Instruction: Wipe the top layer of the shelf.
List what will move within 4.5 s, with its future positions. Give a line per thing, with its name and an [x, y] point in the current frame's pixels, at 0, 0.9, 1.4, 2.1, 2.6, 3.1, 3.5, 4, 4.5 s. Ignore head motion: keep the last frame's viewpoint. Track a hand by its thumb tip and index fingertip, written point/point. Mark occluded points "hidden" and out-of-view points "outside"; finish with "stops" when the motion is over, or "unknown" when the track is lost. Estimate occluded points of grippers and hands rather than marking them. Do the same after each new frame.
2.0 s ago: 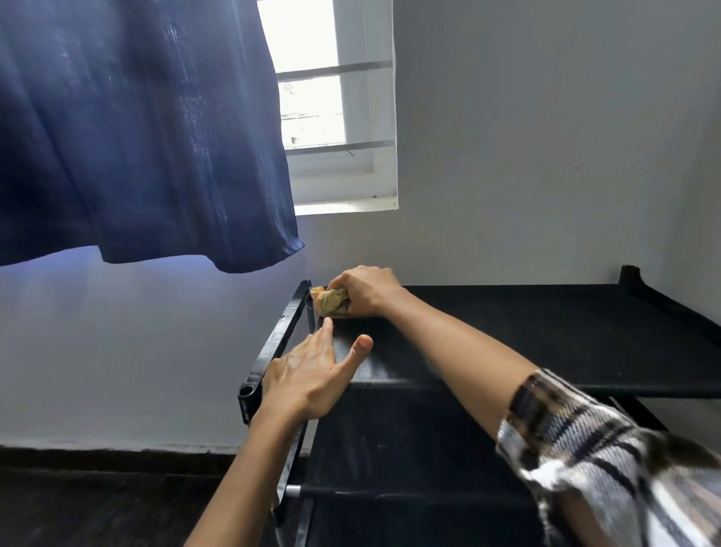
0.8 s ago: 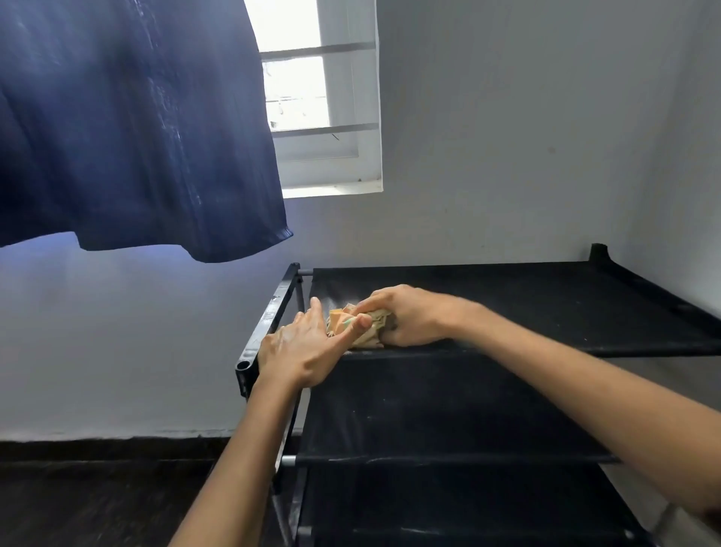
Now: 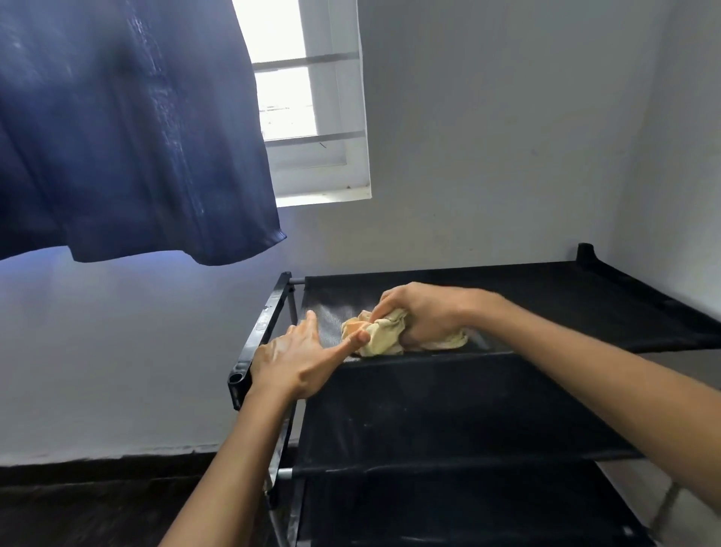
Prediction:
crumpled yellow and peach cloth: [383, 334] [407, 327] [390, 297] [464, 323] [439, 316] [437, 318] [431, 303] [456, 321] [426, 284]
left hand: [366, 330]/[313, 304] [376, 337]/[328, 339] [395, 347]/[340, 311] [421, 343]/[346, 302] [448, 341]/[381, 303] [447, 343]/[383, 306] [449, 342]/[388, 310] stops
right hand: [399, 344]/[364, 325] [432, 335]/[391, 312] [402, 306]/[379, 283] [486, 335]/[442, 320] [453, 332]/[424, 305] [463, 314]/[421, 305] [442, 312]/[417, 288] [474, 321]/[435, 321] [434, 287]/[417, 272]

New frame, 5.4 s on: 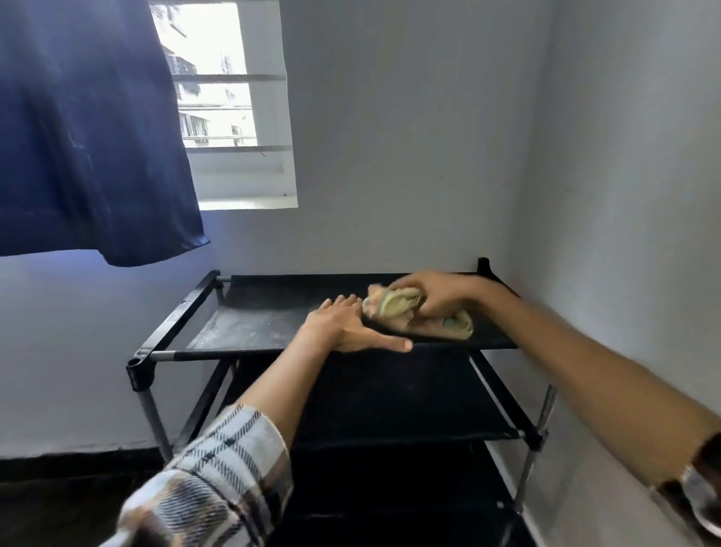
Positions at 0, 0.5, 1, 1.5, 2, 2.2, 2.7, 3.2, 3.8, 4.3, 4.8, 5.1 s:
crumpled yellow and peach cloth: [401, 308] [380, 284] [398, 325] [380, 290] [400, 311] [396, 278] [447, 299] [428, 319] [440, 310] [438, 281] [466, 321] [445, 275]
left hand: [410, 348]/[368, 297] [408, 349]/[356, 303] [408, 357]/[352, 306] [406, 356]/[353, 306] [407, 356]/[354, 308] [406, 354]/[354, 306] [414, 354]/[360, 300] [461, 347]/[395, 304] [461, 345]/[389, 306] stops
right hand: [413, 321]/[384, 297] [388, 288]/[372, 270] [422, 330]/[382, 315] [395, 298]/[374, 284] [421, 315]/[390, 300] [403, 286]/[392, 267] [467, 304]/[438, 297] [448, 327]/[413, 308] [466, 309]/[429, 299] [455, 288]/[431, 268] [486, 326]/[455, 308] [454, 280]/[442, 259]

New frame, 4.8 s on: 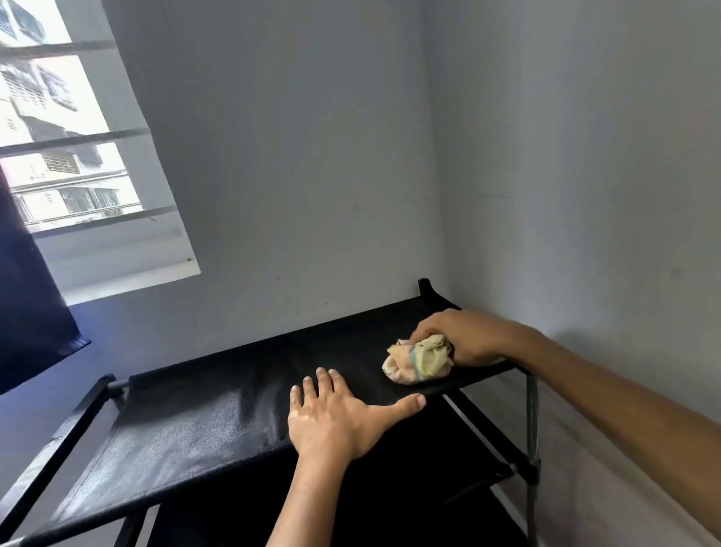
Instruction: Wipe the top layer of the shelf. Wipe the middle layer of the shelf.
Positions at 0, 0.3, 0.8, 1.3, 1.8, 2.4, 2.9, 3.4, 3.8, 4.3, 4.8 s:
crumpled yellow and peach cloth: [420, 360] [387, 309] [411, 369] [356, 351] [374, 333] [419, 358] [493, 305] outside [269, 541] outside [171, 519]
left hand: [423, 395]/[328, 364] [420, 394]/[329, 364] [426, 398]/[327, 362] [422, 395]/[326, 360] [422, 397]/[326, 366] [424, 394]/[325, 359] [362, 441]/[299, 364] outside outside outside outside
right hand: [443, 360]/[405, 348] [398, 313]/[379, 293] [440, 372]/[396, 363] [371, 356]/[347, 337] [381, 337]/[363, 318] [446, 355]/[409, 359] [471, 305]/[458, 272] outside/[372, 539] outside/[265, 486] outside [197, 528]/[161, 502]

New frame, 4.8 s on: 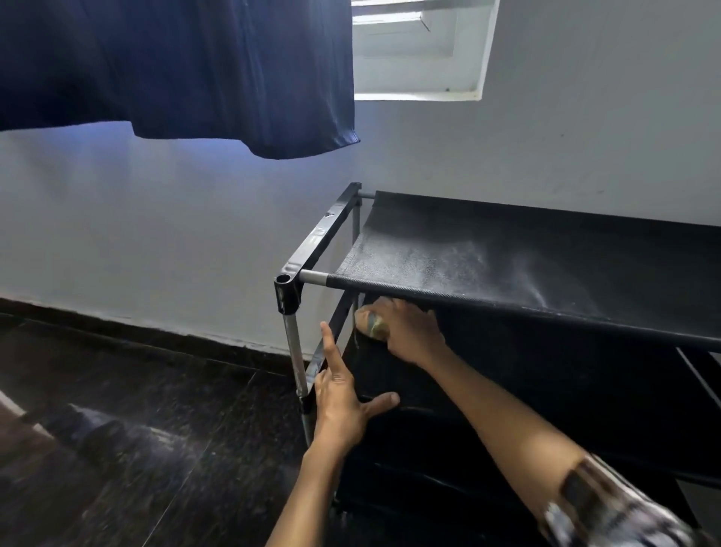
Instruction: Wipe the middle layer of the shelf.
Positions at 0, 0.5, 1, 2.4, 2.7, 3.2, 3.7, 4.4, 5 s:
crumpled yellow and peach cloth: [372, 323] [370, 375] [372, 308] [381, 379] [390, 352] [421, 381] [423, 378] [449, 393] [448, 325]
left hand: [397, 394]/[321, 318] [389, 398]/[321, 321] [394, 389]/[324, 320] [400, 395]/[318, 322] [401, 390]/[326, 329] [400, 388]/[326, 332] [411, 397]/[363, 327] [413, 395]/[369, 329] [409, 395]/[375, 342]
right hand: [389, 340]/[367, 306] [374, 388]/[347, 352] [388, 304]/[388, 297] [400, 387]/[364, 359] [409, 363]/[376, 331] [431, 398]/[405, 369] [431, 388]/[408, 359] [460, 413]/[432, 381] [452, 327]/[449, 327]

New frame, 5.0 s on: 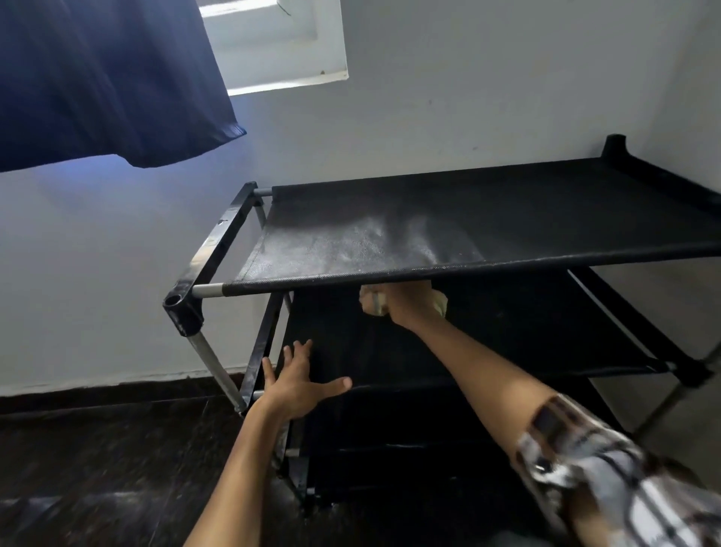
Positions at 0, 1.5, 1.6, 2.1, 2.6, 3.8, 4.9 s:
crumpled yellow and peach cloth: [376, 301] [401, 330] [402, 295] [424, 357] [410, 325] [412, 327] [455, 290]
left hand: [350, 377]/[309, 336] [421, 384]/[345, 328] [421, 384]/[345, 328] [422, 385]/[346, 327] [421, 385]/[346, 326] [423, 384]/[344, 331] [491, 375]/[411, 314]
right hand: [380, 301]/[377, 302] [409, 332]/[386, 321] [412, 291]/[407, 290] [435, 366]/[408, 344] [415, 326]/[406, 320] [432, 341]/[403, 317] [474, 273]/[474, 265]

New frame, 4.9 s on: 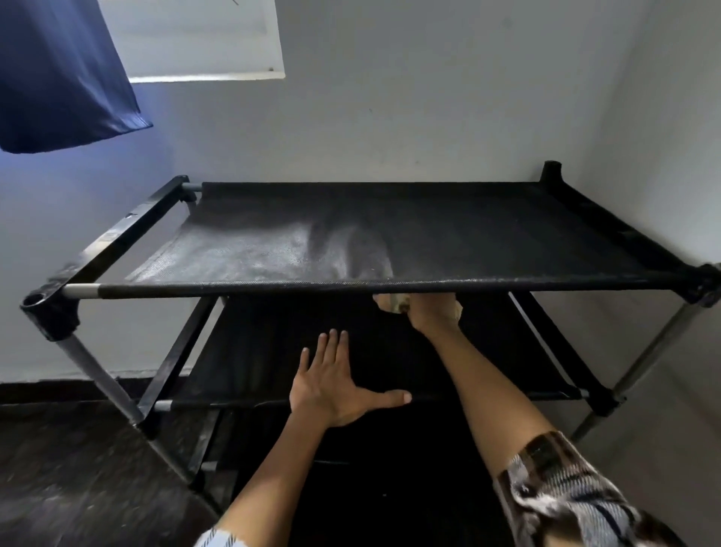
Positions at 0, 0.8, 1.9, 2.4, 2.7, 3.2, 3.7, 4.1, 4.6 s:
crumpled yellow and peach cloth: [393, 303] [393, 304] [417, 374] [444, 367] [438, 302] [451, 370] [429, 310] [457, 367] [464, 313]
left hand: [407, 395]/[341, 326] [409, 398]/[346, 328] [413, 400]/[344, 317] [470, 401]/[396, 322] [467, 401]/[402, 322] [470, 402]/[401, 327] [470, 401]/[405, 329] stops
right hand: [412, 287]/[414, 279] [406, 298]/[408, 290] [433, 385]/[409, 368] [451, 368]/[432, 354] [451, 290]/[455, 280] [465, 369]/[436, 350] [439, 303]/[438, 293] [474, 365]/[443, 342] [473, 307]/[466, 299]

